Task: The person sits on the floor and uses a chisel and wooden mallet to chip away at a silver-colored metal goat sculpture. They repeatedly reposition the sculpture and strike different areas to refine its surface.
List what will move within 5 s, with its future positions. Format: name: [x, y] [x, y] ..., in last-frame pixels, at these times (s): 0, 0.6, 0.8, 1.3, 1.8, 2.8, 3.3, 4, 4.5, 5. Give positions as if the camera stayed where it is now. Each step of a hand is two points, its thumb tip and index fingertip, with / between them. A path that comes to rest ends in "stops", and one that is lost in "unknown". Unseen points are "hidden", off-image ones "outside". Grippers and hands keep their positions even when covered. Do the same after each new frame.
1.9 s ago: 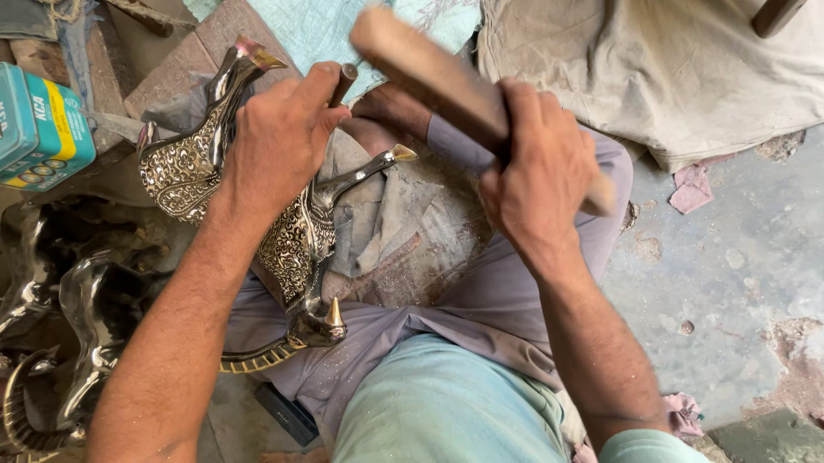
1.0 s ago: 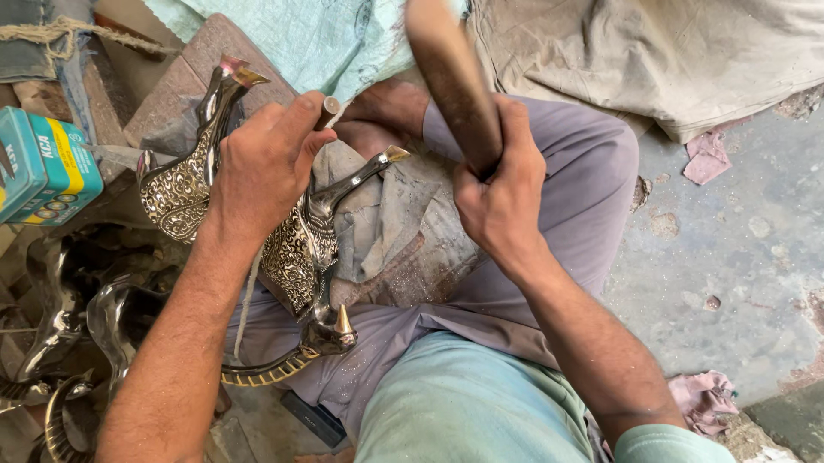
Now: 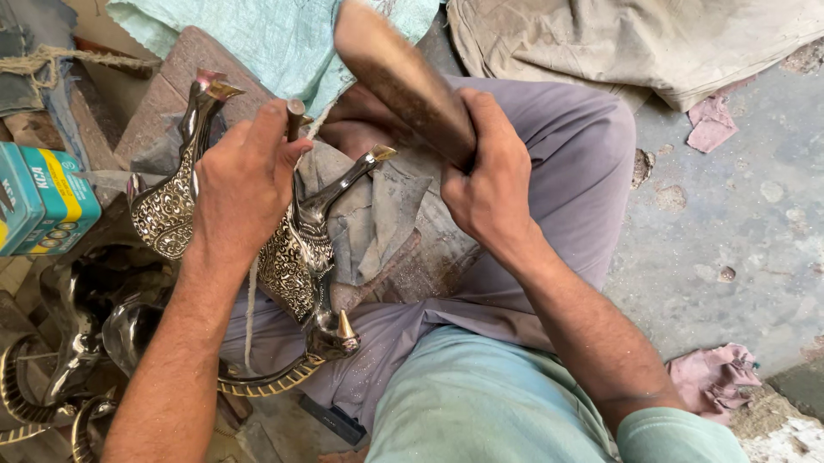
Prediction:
wooden mallet: [425, 100] [442, 110] [444, 110] [427, 110] [412, 94] [406, 117] [403, 101] [418, 127] [400, 115] [391, 132]
metal chisel: [292, 123] [307, 136] [301, 127] [288, 128] [286, 134] [281, 145] [277, 144] [288, 157] [290, 161] [293, 163]
left hand: [309, 144]/[291, 114] [314, 153]/[298, 123] [312, 149]/[293, 119] [308, 146]/[279, 125] [305, 151]/[278, 133] [303, 157]/[276, 131] [301, 159]/[269, 144] [305, 169]/[278, 153] [306, 175]/[282, 156] [306, 179]/[284, 147]
right hand: [462, 164]/[450, 107] [464, 168]/[456, 103] [462, 160]/[457, 100] [466, 138]/[449, 77] [460, 139]/[440, 84] [452, 145]/[436, 93] [454, 132]/[439, 88] [454, 142]/[433, 98] [444, 151]/[425, 113] [443, 166]/[426, 112]

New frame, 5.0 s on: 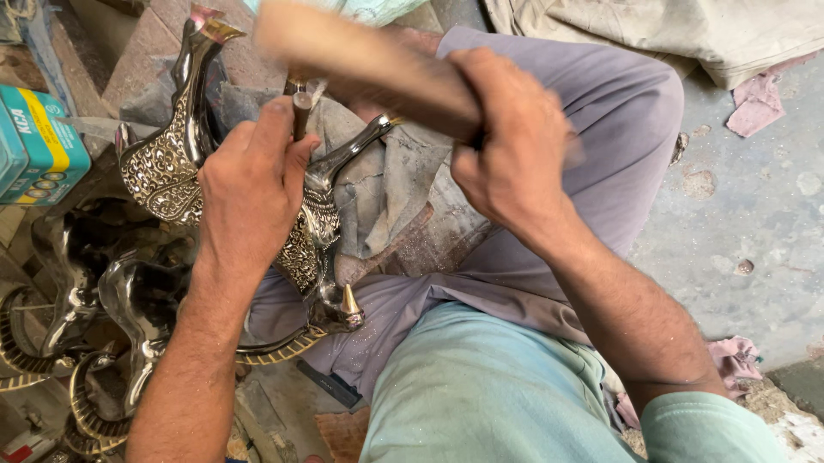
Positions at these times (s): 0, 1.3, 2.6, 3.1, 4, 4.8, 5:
wooden mallet: [412, 87] [411, 108] [421, 113] [418, 87] [438, 134] [544, 51] outside
metal chisel: [300, 118] [301, 137] [292, 139] [290, 138] [308, 150] [330, 18] [342, 13]
engraved silver goat sculpture: [247, 212] [247, 212] [247, 212] [247, 212] [247, 212] [228, 197] [232, 199]
left hand: [313, 137]/[290, 99] [314, 152]/[289, 131] [309, 158]/[280, 144] [307, 162]/[278, 154] [316, 164]/[289, 149] [343, 61]/outside [351, 61]/[331, 7]
right hand: [467, 131]/[455, 66] [451, 141]/[444, 87] [452, 136]/[437, 88] [459, 136]/[442, 97] [480, 168]/[465, 108] [552, 124]/[580, 28] [550, 76]/outside

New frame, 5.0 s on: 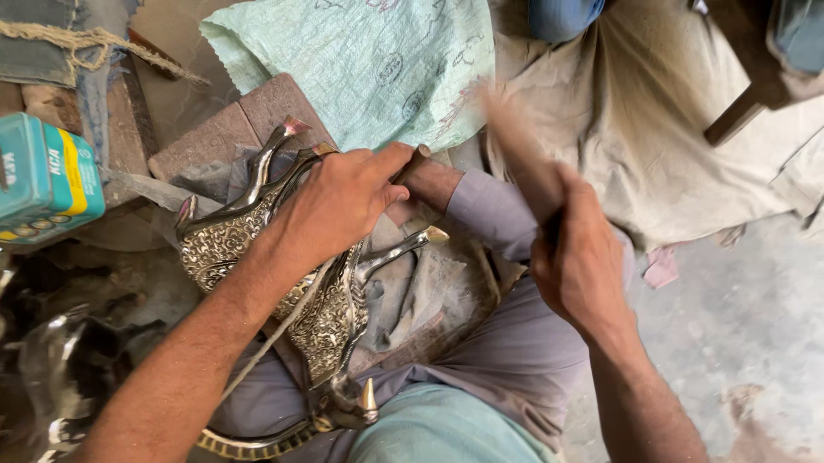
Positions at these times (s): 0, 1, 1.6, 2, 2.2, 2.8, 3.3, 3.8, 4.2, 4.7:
wooden mallet: [534, 177] [570, 150] [549, 174] [577, 142] [590, 125] [560, 147] [556, 159] [564, 185] [542, 194] [547, 173]
metal chisel: [412, 162] [425, 152] [429, 153] [427, 156] [426, 152] [426, 154] [415, 155] [406, 158] [391, 152] [400, 147]
left hand: [409, 193]/[404, 156] [416, 182]/[423, 145] [419, 185]/[414, 152] [418, 186]/[417, 151] [416, 180]/[415, 150] [415, 184]/[418, 158] [412, 187]/[400, 160] [401, 177]/[395, 149] [396, 177]/[386, 137] [404, 172]/[395, 134]
right hand: [547, 235]/[567, 168] [574, 206]/[581, 146] [571, 212]/[574, 147] [579, 210]/[590, 149] [584, 207]/[589, 143] [574, 199]/[587, 131] [577, 191]/[586, 127] [589, 221]/[581, 152] [556, 239]/[565, 188] [567, 196]/[563, 140]

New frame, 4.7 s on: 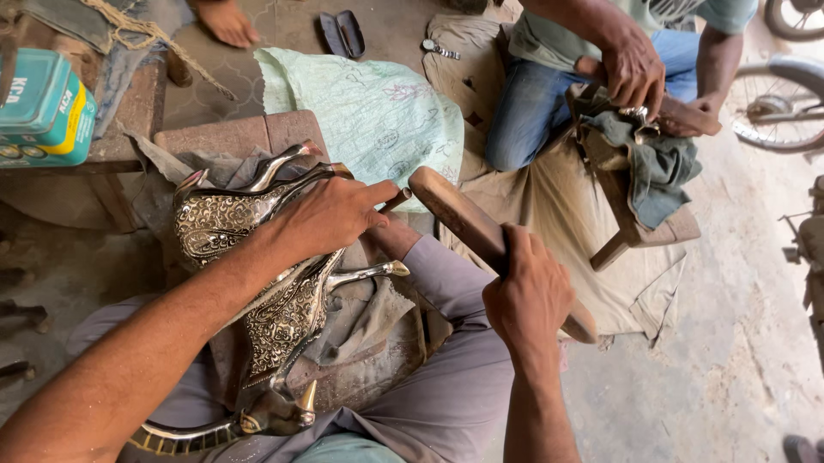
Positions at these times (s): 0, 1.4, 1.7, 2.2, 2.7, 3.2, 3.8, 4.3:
wooden mallet: [496, 251] [454, 264] [456, 259] [463, 194] [451, 207] [438, 211] [431, 196] [433, 214]
metal chisel: [393, 203] [353, 192] [343, 201] [345, 200] [349, 208] [348, 212] [343, 214] [335, 215]
left hand: [391, 222]/[391, 193] [364, 207]/[363, 192] [362, 215]/[343, 198] [370, 208]/[355, 192] [358, 221]/[348, 199] [355, 228]/[347, 200] [351, 231]/[341, 204] [346, 235]/[333, 210]
right hand: [507, 272]/[511, 230] [460, 303]/[470, 262] [466, 289]/[476, 246] [477, 225]/[482, 190] [466, 236]/[476, 203] [467, 249]/[468, 207] [467, 239]/[460, 210] [460, 232]/[457, 208]

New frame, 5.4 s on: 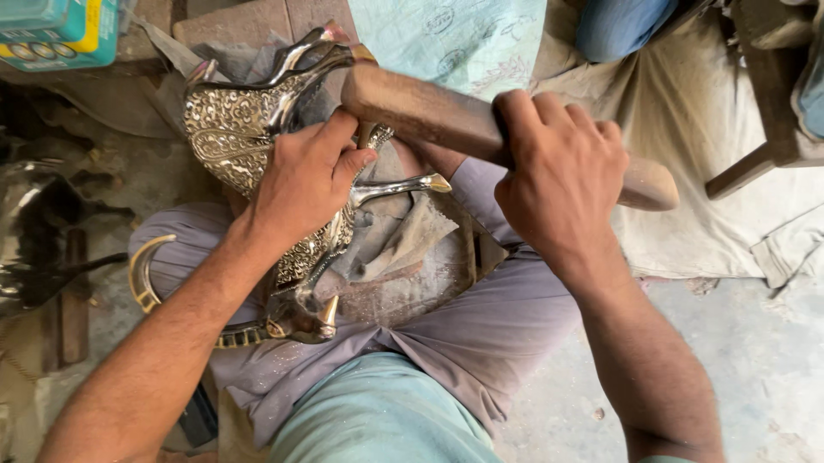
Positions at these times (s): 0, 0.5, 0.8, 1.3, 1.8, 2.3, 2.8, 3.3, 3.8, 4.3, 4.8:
wooden mallet: [502, 135] [499, 113] [486, 134] [507, 125] [508, 127] [490, 151] [484, 157] [482, 156] [483, 179] [460, 145] [568, 114]
metal chisel: [363, 134] [367, 128] [368, 138] [370, 134] [374, 138] [369, 146] [360, 151] [350, 170] [342, 192] [337, 186] [332, 180]
left hand: [376, 154]/[360, 123] [378, 156]/[359, 125] [379, 158]/[360, 131] [375, 163]/[359, 130] [374, 167]/[360, 136] [369, 175]/[362, 130] [364, 179]/[348, 153] [360, 190]/[342, 166] [358, 196]/[338, 175] [352, 200]/[330, 181] [352, 201]/[331, 182]
right hand: [522, 149]/[508, 99] [518, 152]/[515, 114] [520, 154]/[514, 116] [514, 163]/[516, 121] [519, 160]/[507, 135] [500, 178]/[501, 130] [512, 185]/[509, 136] [508, 193]/[518, 149] [492, 183]/[497, 147] [481, 189]/[497, 148] [479, 167]/[504, 135]

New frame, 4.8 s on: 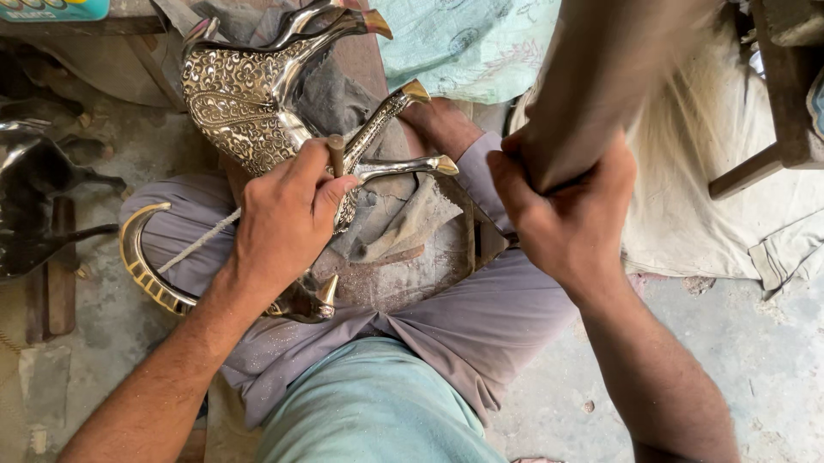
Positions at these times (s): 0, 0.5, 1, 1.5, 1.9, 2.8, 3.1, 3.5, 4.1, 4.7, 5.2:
wooden mallet: [592, 96] [475, 146] [548, 131] [626, 148] [545, 161] [588, 314] [591, 309] [577, 309] [504, 211] [530, 195] [479, 245]
metal chisel: [336, 157] [349, 170] [354, 179] [354, 180] [366, 191] [208, 259] [199, 274] [220, 253] [349, 192] [366, 190] hidden
left hand: [356, 180]/[335, 159] [359, 190]/[340, 162] [358, 200]/[345, 169] [360, 206]/[350, 176] [359, 213]/[355, 180] [237, 269]/[219, 244] [223, 278]/[200, 256] [245, 254]/[207, 227] [361, 207]/[345, 174] [367, 210]/[361, 176] [360, 222]/[357, 190]
right hand: [493, 149]/[523, 116] [502, 163]/[517, 132] [498, 182]/[507, 155] [501, 171]/[521, 153] [511, 199]/[523, 180] [552, 311]/[558, 315] [552, 309]/[559, 314] [540, 309]/[553, 308] [522, 270]/[552, 207] [534, 270]/[554, 209] [532, 274]/[536, 219]

